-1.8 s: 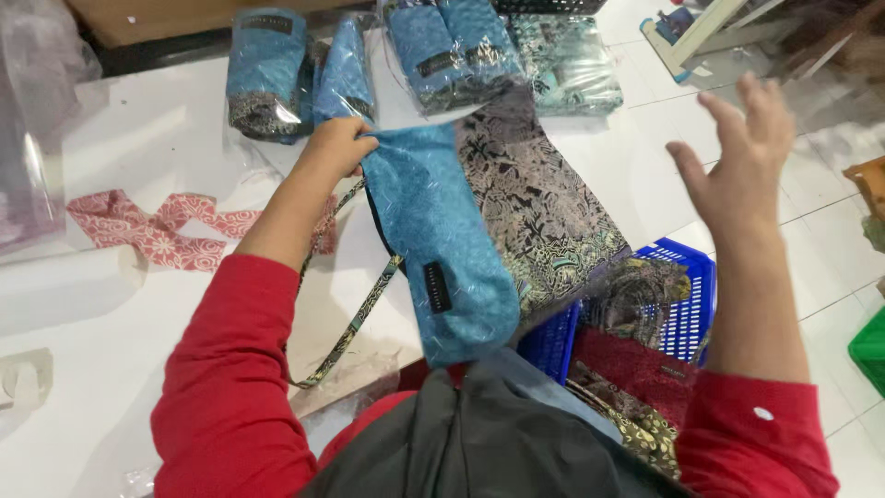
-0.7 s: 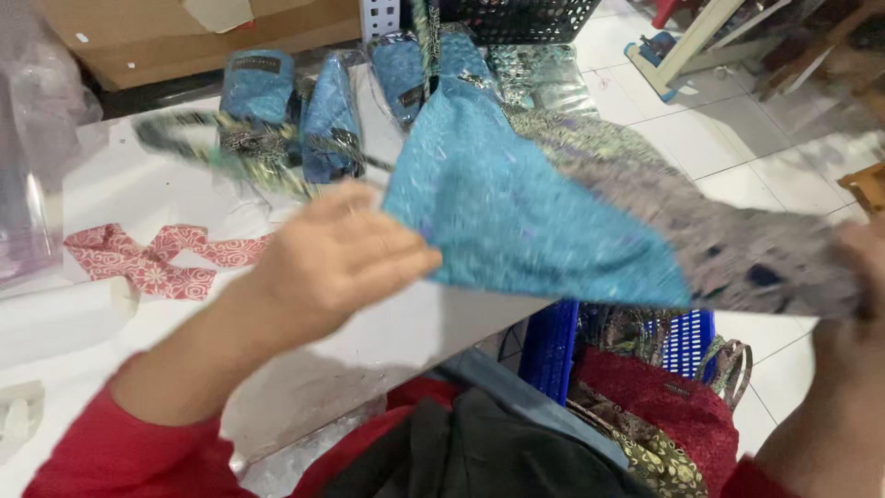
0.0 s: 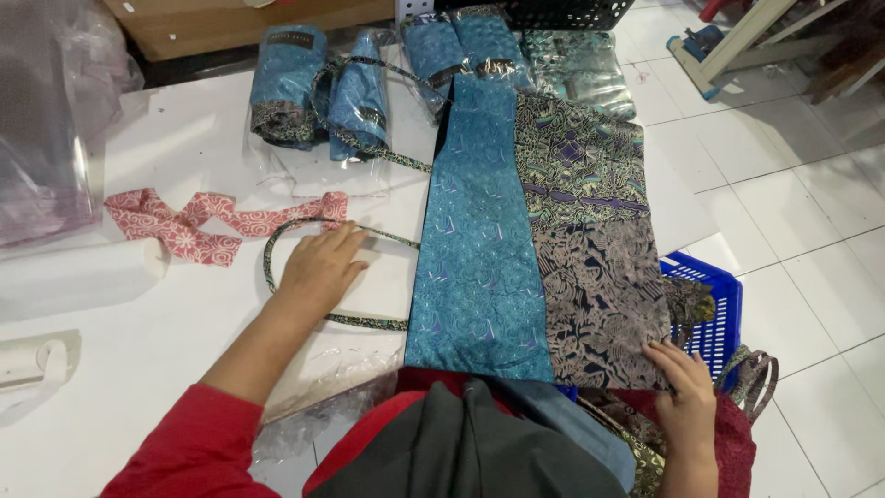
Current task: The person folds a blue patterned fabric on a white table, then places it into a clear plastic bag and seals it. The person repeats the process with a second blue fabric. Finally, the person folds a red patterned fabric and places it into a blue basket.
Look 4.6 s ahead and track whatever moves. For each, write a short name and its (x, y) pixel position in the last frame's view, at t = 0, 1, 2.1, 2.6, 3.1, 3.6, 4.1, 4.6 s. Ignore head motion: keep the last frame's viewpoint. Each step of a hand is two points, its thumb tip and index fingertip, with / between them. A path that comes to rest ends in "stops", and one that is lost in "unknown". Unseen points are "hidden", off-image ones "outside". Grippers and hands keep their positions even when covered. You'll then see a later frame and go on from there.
blue and brown batik tote bag: (532, 238) (544, 219) (533, 218) (519, 231) (535, 221) (536, 217) (507, 234) (498, 235)
rolled blue batik bag in plastic wrap: (288, 86) (288, 86) (248, 68) stops
rolled blue bag with black label: (358, 97) (358, 97) (312, 82) (312, 104) stops
stack of plastic-wrapped blue bags: (465, 55) (465, 55) (465, 55) (465, 55) (515, 29) (620, 47) (611, 73) (611, 73)
clear plastic bag: (357, 111) (357, 111) (307, 92) (305, 118) stops
left hand: (355, 262)/(352, 228) (421, 136)/(408, 114) (346, 136)/(343, 111) (455, 99)/(426, 78) (497, 48)/(469, 37) (599, 55)/(573, 44) (487, 192)/(487, 164) (417, 289)/(424, 249)
right hand: (671, 389)/(650, 348) (516, 237)/(524, 210) (521, 239)/(528, 219) (530, 263)/(537, 225) (528, 260)/(543, 228) (527, 255)/(543, 228) (510, 256)/(527, 228) (566, 248)/(578, 219)

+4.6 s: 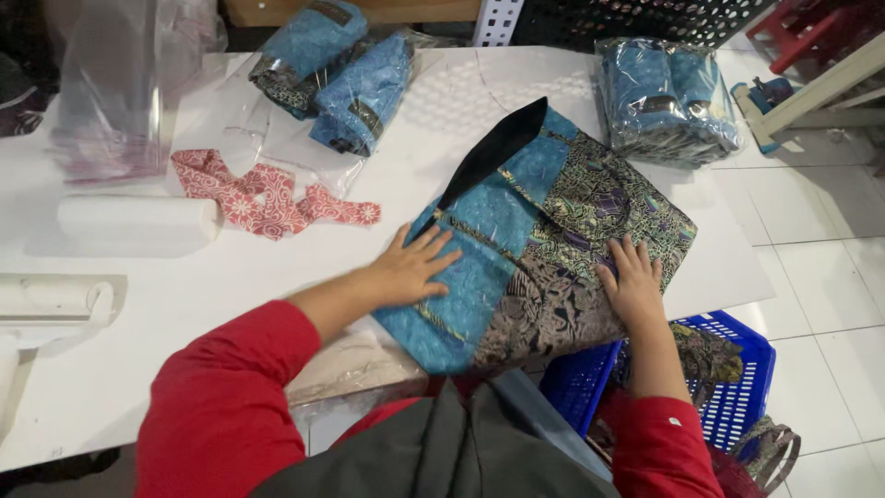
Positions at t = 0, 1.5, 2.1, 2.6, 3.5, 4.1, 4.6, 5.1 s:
blue and brown batik tote bag: (532, 242) (447, 273) (464, 280) (452, 274) (499, 282) (506, 272) (642, 180) (650, 208)
left hand: (445, 284)/(457, 246) (302, 226)/(300, 216) (561, 274)/(560, 261) (605, 244)/(608, 238) (357, 219)/(355, 210) (376, 185)/(377, 181) (360, 41)/(359, 52) (391, 106)/(386, 109)
right hand: (599, 264)/(616, 237) (631, 278)/(626, 260) (616, 225)/(619, 221) (618, 233)/(609, 229) (667, 264)/(661, 259) (672, 262)/(665, 257) outside outside

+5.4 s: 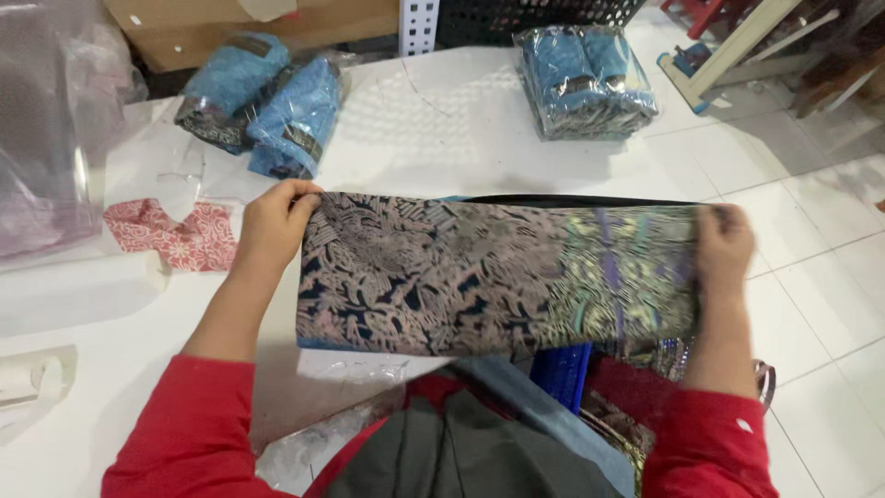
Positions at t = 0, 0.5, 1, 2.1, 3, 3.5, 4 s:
blue and brown batik tote bag: (501, 274) (465, 281) (467, 275) (505, 261) (502, 253) (505, 256) (512, 248)
left hand: (314, 201)/(314, 194) (322, 221)/(318, 216) (319, 216)/(314, 214) (455, 272)/(458, 235) (411, 245)/(405, 243) (413, 243)/(406, 243) (423, 251)/(414, 249)
right hand: (704, 216)/(707, 216) (616, 224)/(625, 222) (612, 216)/(622, 221) (651, 223)/(670, 229) (616, 177)/(631, 178) (626, 176)/(631, 181) (599, 163)/(620, 148)

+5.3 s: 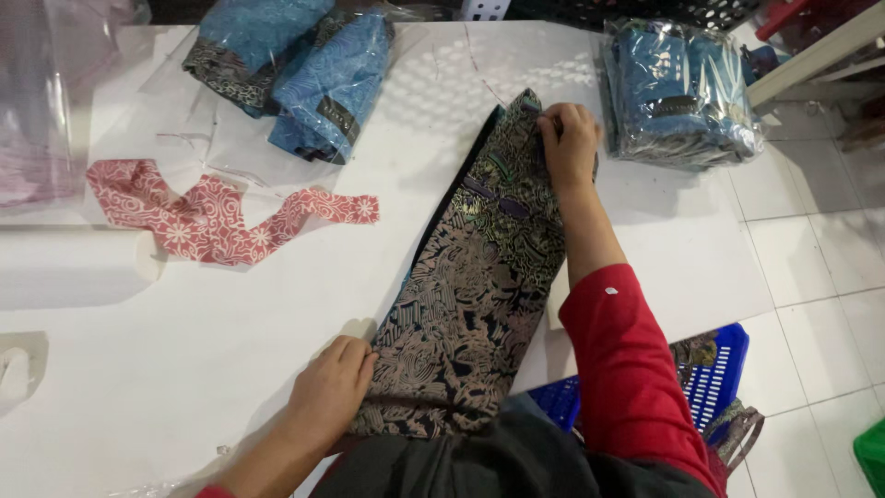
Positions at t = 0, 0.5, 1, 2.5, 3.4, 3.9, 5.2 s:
blue and brown batik tote bag: (477, 277) (465, 267) (479, 266) (493, 251) (482, 274) (494, 267) (486, 249)
left hand: (374, 358)/(363, 356) (374, 347)/(368, 335) (351, 399)/(384, 385) (412, 328)/(398, 297) (379, 403)/(378, 403) (413, 348)/(407, 330) (405, 315)/(399, 280)
right hand: (540, 121)/(548, 116) (488, 162)/(505, 126) (484, 462)/(459, 406) (532, 335)/(532, 330) (441, 432)/(419, 374) (511, 406)/(502, 386) (465, 369)/(465, 319)

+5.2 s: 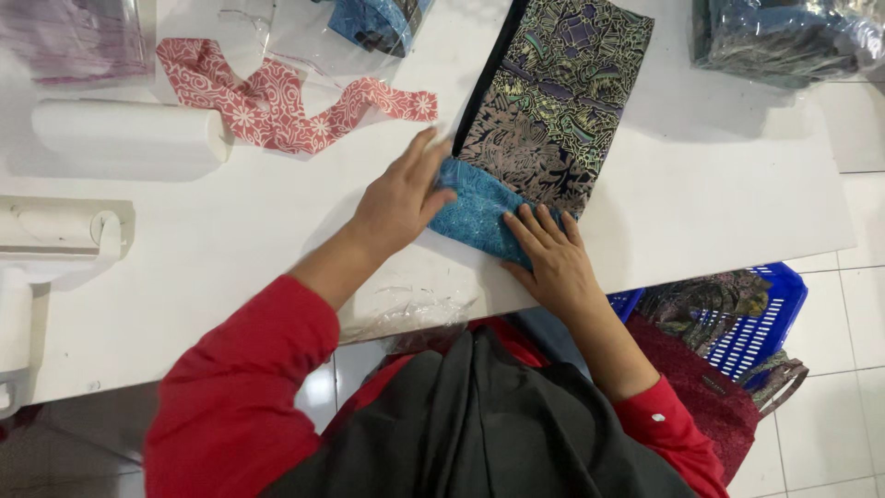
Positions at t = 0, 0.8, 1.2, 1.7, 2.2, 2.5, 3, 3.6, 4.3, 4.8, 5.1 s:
blue and brown batik tote bag: (542, 136) (532, 117) (534, 120) (526, 119) (520, 119) (523, 129) (505, 162) (506, 166) (511, 173) (511, 171) (519, 148)
left hand: (450, 201)/(447, 162) (455, 177)/(453, 157) (471, 136)/(457, 131) (469, 146)/(453, 148) (510, 95)/(517, 50) (530, 46)/outside (527, 113)/(534, 101) (508, 141)/(517, 125) (498, 156)/(513, 146) (492, 154)/(503, 152) (471, 135)/(492, 119)
right hand: (504, 264)/(510, 214) (580, 227)/(575, 207) (588, 183)/(605, 172) (528, 178)/(533, 139) (486, 183)/(499, 132) (479, 188)/(497, 120) (513, 149)/(520, 124) (568, 129)/(593, 89) (553, 243)/(563, 169) (560, 243)/(554, 183) (577, 186)/(566, 159)

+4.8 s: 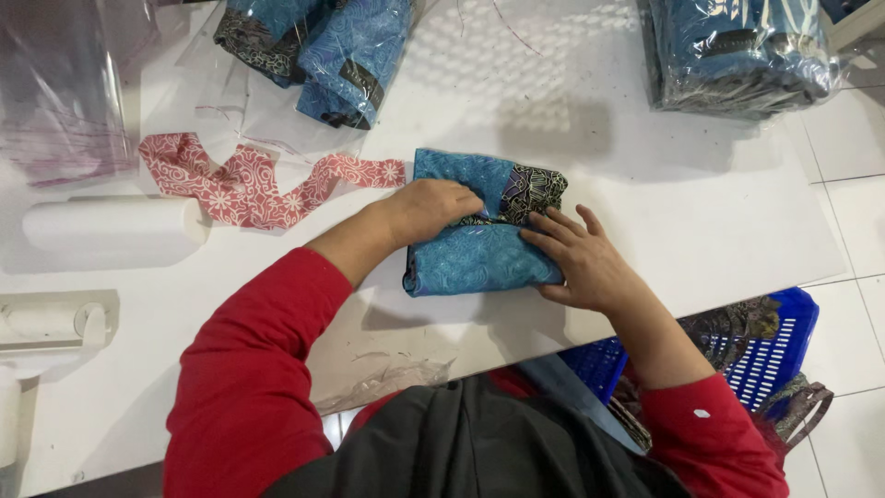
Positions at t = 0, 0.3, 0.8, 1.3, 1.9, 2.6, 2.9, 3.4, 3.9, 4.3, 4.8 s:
blue and brown batik tote bag: (484, 225) (486, 205) (495, 185) (489, 193) (477, 199) (478, 198) (479, 198) (479, 198) (480, 199) (489, 187) (575, 200)
rolled blue bag with black label: (353, 61) (353, 61) (353, 61) (353, 61) (353, 61) (344, 38) (341, 30) (354, 37) (360, 47) (329, 53) (249, 269)
clear plastic bag: (344, 77) (344, 77) (344, 77) (344, 77) (337, 54) (346, 44) (345, 37) (358, 42) (365, 47) (344, 38) (363, 61)
left hand: (463, 212)/(475, 208) (434, 203)/(456, 183) (454, 142)/(446, 138) (458, 150)/(451, 150) (266, 69)/(266, 57) (303, 66)/(303, 56) (320, 42)/(295, 18) (342, 59)/(313, 47) (353, 74)/(318, 65) (303, 82)/(291, 78) (232, 276)/(219, 245)
right hand: (540, 289)/(527, 232) (549, 233)/(537, 207) (551, 146)/(555, 160) (513, 154)/(528, 145) (485, 173)/(510, 178) (484, 173)/(508, 175) (484, 172)/(509, 175) (484, 172)/(509, 177) (485, 175)/(509, 176) (503, 167)/(516, 168) (604, 177)/(585, 196)

